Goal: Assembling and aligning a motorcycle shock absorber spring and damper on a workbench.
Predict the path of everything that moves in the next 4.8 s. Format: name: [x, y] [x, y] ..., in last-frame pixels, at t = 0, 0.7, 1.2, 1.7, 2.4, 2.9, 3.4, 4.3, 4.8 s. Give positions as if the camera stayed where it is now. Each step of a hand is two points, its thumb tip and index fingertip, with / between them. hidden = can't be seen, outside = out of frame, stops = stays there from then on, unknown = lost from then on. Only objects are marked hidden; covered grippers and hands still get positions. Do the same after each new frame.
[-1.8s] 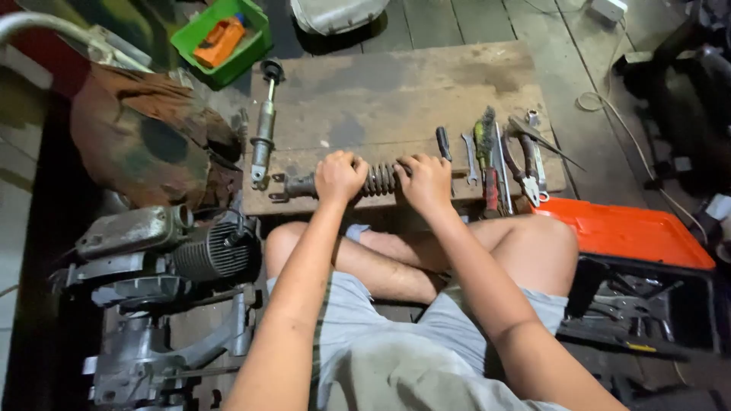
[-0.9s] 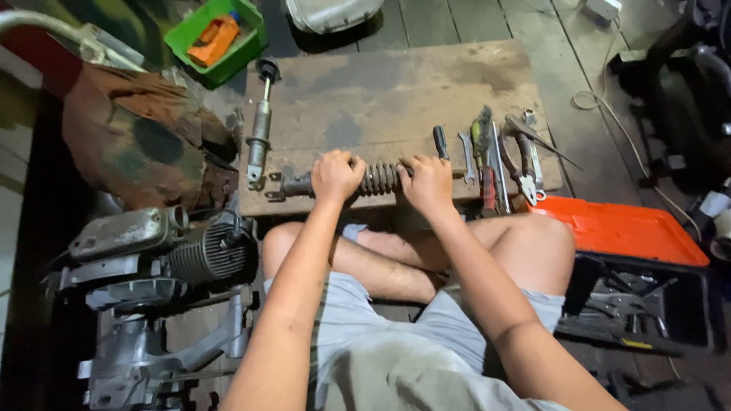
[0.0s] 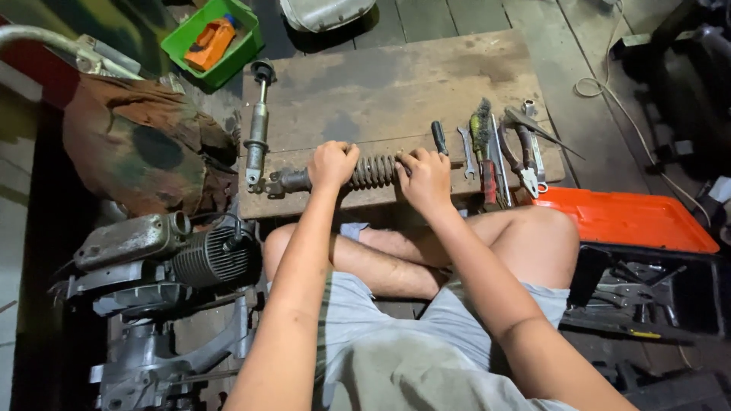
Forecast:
left hand: [352, 147]/[347, 165] [354, 147]/[349, 164] [353, 149]/[348, 164] [355, 149]/[349, 163] [350, 142]/[347, 159] [352, 140]/[346, 153] [356, 143]/[345, 158] [378, 181]/[354, 149] [378, 189]/[357, 156]

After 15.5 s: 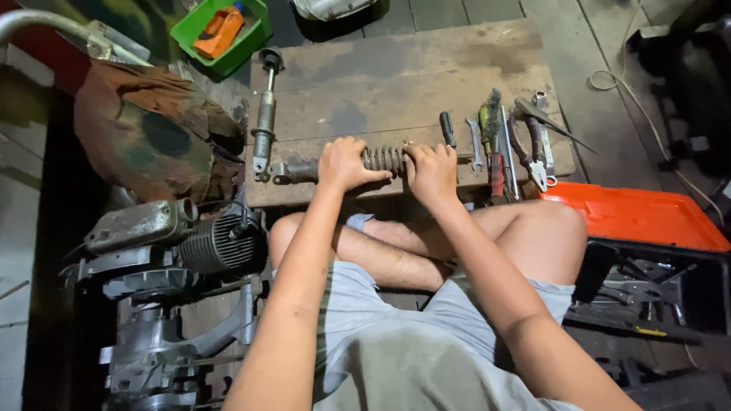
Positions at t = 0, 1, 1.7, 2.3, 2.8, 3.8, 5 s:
left hand: [388, 177]/[360, 155] [389, 175]/[361, 152] [388, 173]/[361, 152] [388, 173]/[360, 150] [388, 172]/[360, 150] [382, 143]/[360, 148] [378, 135]/[360, 137]

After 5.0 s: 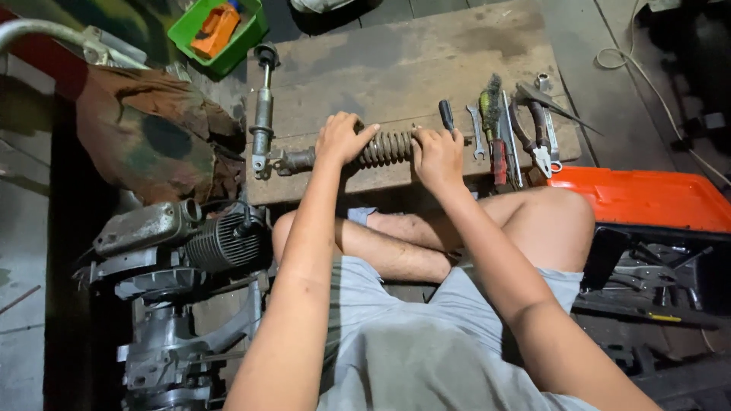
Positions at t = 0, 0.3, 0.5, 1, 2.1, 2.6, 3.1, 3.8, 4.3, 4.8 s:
shock absorber with coil spring: [375, 150] [374, 149] [374, 149] [375, 151] [374, 151] [374, 152] [376, 159] [380, 167] stops
left hand: [375, 127]/[358, 130] [374, 126]/[357, 128] [373, 126]/[357, 127] [371, 127]/[356, 125] [366, 122]/[354, 123] [369, 124]/[356, 123] [371, 136]/[357, 138] [376, 159]/[357, 159] stops
right hand: [412, 140]/[413, 135] [411, 140]/[412, 134] [413, 140]/[414, 136] [413, 142]/[416, 137] [416, 143]/[417, 138] [417, 147]/[419, 142] [417, 149]/[420, 148] stops

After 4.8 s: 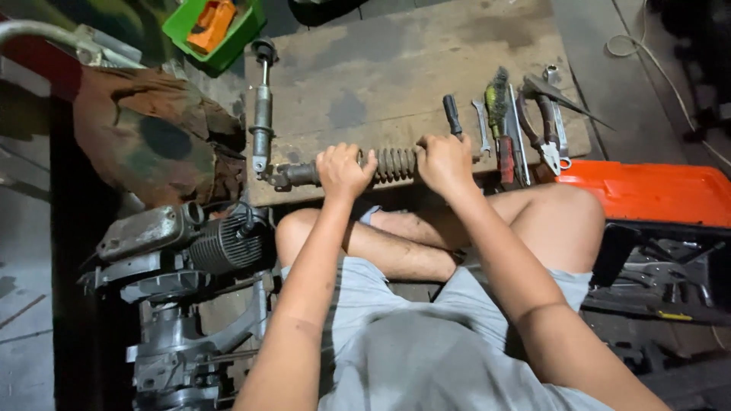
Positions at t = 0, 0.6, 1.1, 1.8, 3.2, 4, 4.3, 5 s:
shock absorber with coil spring: [378, 166] [375, 166] [375, 166] [374, 163] [370, 147] [373, 146] [376, 146] [372, 153]
left hand: [375, 153]/[356, 159] [371, 155]/[354, 160] [374, 155]/[355, 160] [373, 151]/[353, 158] [351, 102]/[346, 122] [388, 132]/[361, 132] [387, 130]/[365, 136] [378, 121]/[361, 139]
right hand: [421, 149]/[421, 147] [420, 150]/[420, 148] [419, 150]/[421, 149] [417, 149]/[421, 146] [414, 140]/[414, 134] [412, 139]/[412, 132] [412, 138]/[412, 130] [409, 145]/[411, 138]

